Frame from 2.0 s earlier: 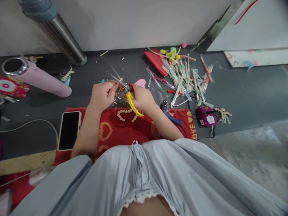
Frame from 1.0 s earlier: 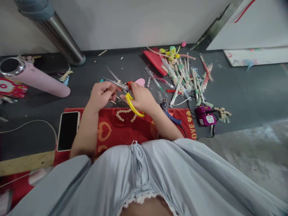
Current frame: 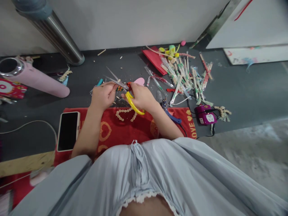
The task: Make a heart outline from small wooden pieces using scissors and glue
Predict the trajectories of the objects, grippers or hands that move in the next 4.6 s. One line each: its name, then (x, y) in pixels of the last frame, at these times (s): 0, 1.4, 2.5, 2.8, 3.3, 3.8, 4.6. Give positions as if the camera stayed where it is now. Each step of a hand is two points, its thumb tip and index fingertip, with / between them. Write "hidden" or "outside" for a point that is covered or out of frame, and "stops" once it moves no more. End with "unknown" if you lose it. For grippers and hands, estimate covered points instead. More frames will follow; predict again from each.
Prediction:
left hand: (117, 85)/(116, 90) (118, 83)/(115, 95) (118, 84)/(118, 92) (120, 84)/(120, 95) (120, 84)/(118, 94) (118, 83)/(119, 90) (115, 88)/(120, 89)
right hand: (118, 93)/(128, 89) (121, 92)/(128, 88) (120, 94)/(129, 88) (118, 100)/(127, 88) (117, 94)/(126, 87) (119, 92)/(129, 92) (118, 97)/(127, 88)

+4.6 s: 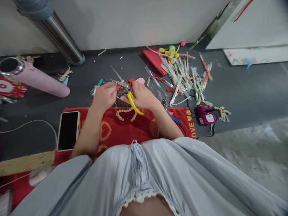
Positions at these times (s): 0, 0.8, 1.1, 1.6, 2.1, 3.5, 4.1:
long wooden chopstick: hidden hidden hidden hidden (97, 98) (114, 90) (113, 89)
left hand: (116, 88)/(120, 89) (116, 85)/(117, 88) (118, 85)/(118, 87) (113, 88)/(115, 86) (113, 90)/(114, 90) (118, 86)/(119, 92) (116, 86)/(118, 88)
right hand: (118, 97)/(127, 88) (119, 93)/(128, 92) (118, 93)/(127, 94) (123, 88)/(131, 94) (125, 93)/(138, 95) (118, 97)/(130, 93) (117, 93)/(129, 94)

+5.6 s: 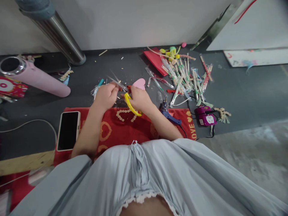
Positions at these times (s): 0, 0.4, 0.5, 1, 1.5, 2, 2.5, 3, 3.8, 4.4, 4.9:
left hand: (117, 87)/(118, 92) (117, 85)/(119, 86) (117, 85)/(120, 87) (118, 85)/(120, 91) (118, 86)/(122, 88) (117, 87)/(118, 90) (118, 85)/(119, 92) (120, 87)/(122, 94) (121, 88)/(120, 95) (121, 89)/(119, 96) (119, 87)/(120, 94)
right hand: (119, 94)/(130, 93) (119, 92)/(130, 92) (118, 93)/(130, 90) (117, 98)/(129, 90) (117, 95)/(128, 89) (118, 93)/(129, 93) (118, 94)/(129, 89) (117, 100)/(129, 91) (117, 101)/(128, 90) (117, 99)/(129, 91) (120, 96)/(129, 91)

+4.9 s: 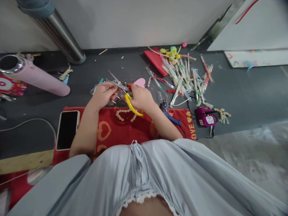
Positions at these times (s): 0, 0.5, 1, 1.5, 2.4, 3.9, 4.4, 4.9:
long wooden chopstick: (113, 93) (115, 88) (116, 88) (116, 88) (112, 87) (116, 89) stops
left hand: (118, 86)/(120, 93) (118, 83)/(121, 86) (119, 83)/(120, 92) (119, 85)/(122, 89) (116, 84)/(118, 86) (118, 85)/(122, 87) stops
right hand: (120, 95)/(129, 91) (120, 91)/(129, 84) (120, 94)/(130, 84) (121, 92)/(131, 87) (122, 94)/(128, 94) (116, 96)/(129, 88) (117, 98)/(128, 88) (117, 94)/(129, 91)

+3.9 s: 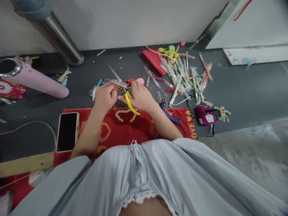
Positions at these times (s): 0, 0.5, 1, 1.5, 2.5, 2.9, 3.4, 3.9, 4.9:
left hand: (116, 85)/(120, 87) (117, 84)/(120, 90) (117, 87)/(120, 89) (116, 87)/(119, 91) (117, 87)/(117, 93) (120, 84)/(122, 93) (121, 85)/(120, 95) (117, 84)/(119, 90) (119, 86)/(121, 91)
right hand: (115, 97)/(128, 88) (115, 99)/(127, 88) (115, 95)/(127, 91) (119, 94)/(128, 94) (118, 96)/(128, 92) (116, 99)/(129, 89) (116, 98)/(128, 91) (119, 92)/(127, 89) (117, 97)/(128, 90)

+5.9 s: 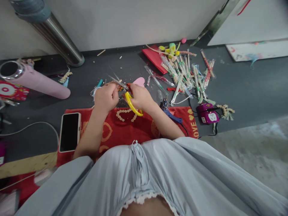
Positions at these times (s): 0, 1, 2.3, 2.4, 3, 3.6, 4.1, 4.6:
yellow and red handled scissors: (126, 91) (127, 91) (130, 89) (129, 89) (129, 90) (127, 91) (133, 87) (135, 86)
long wooden chopstick: (109, 92) (113, 89) (115, 89) (116, 89) (116, 89) (114, 89) (116, 87) (115, 92)
left hand: (116, 87)/(118, 88) (118, 86)/(119, 89) (119, 85)/(121, 87) (120, 85)/(121, 88) (120, 87)/(122, 91) (117, 86)/(119, 89) (113, 81)/(119, 85) (113, 84)/(120, 88)
right hand: (120, 93)/(128, 93) (120, 93)/(128, 92) (124, 94)/(135, 89) (123, 94)/(134, 89) (121, 94)/(133, 90) (120, 91)/(131, 92) (126, 87)/(135, 91) (128, 88)/(136, 95)

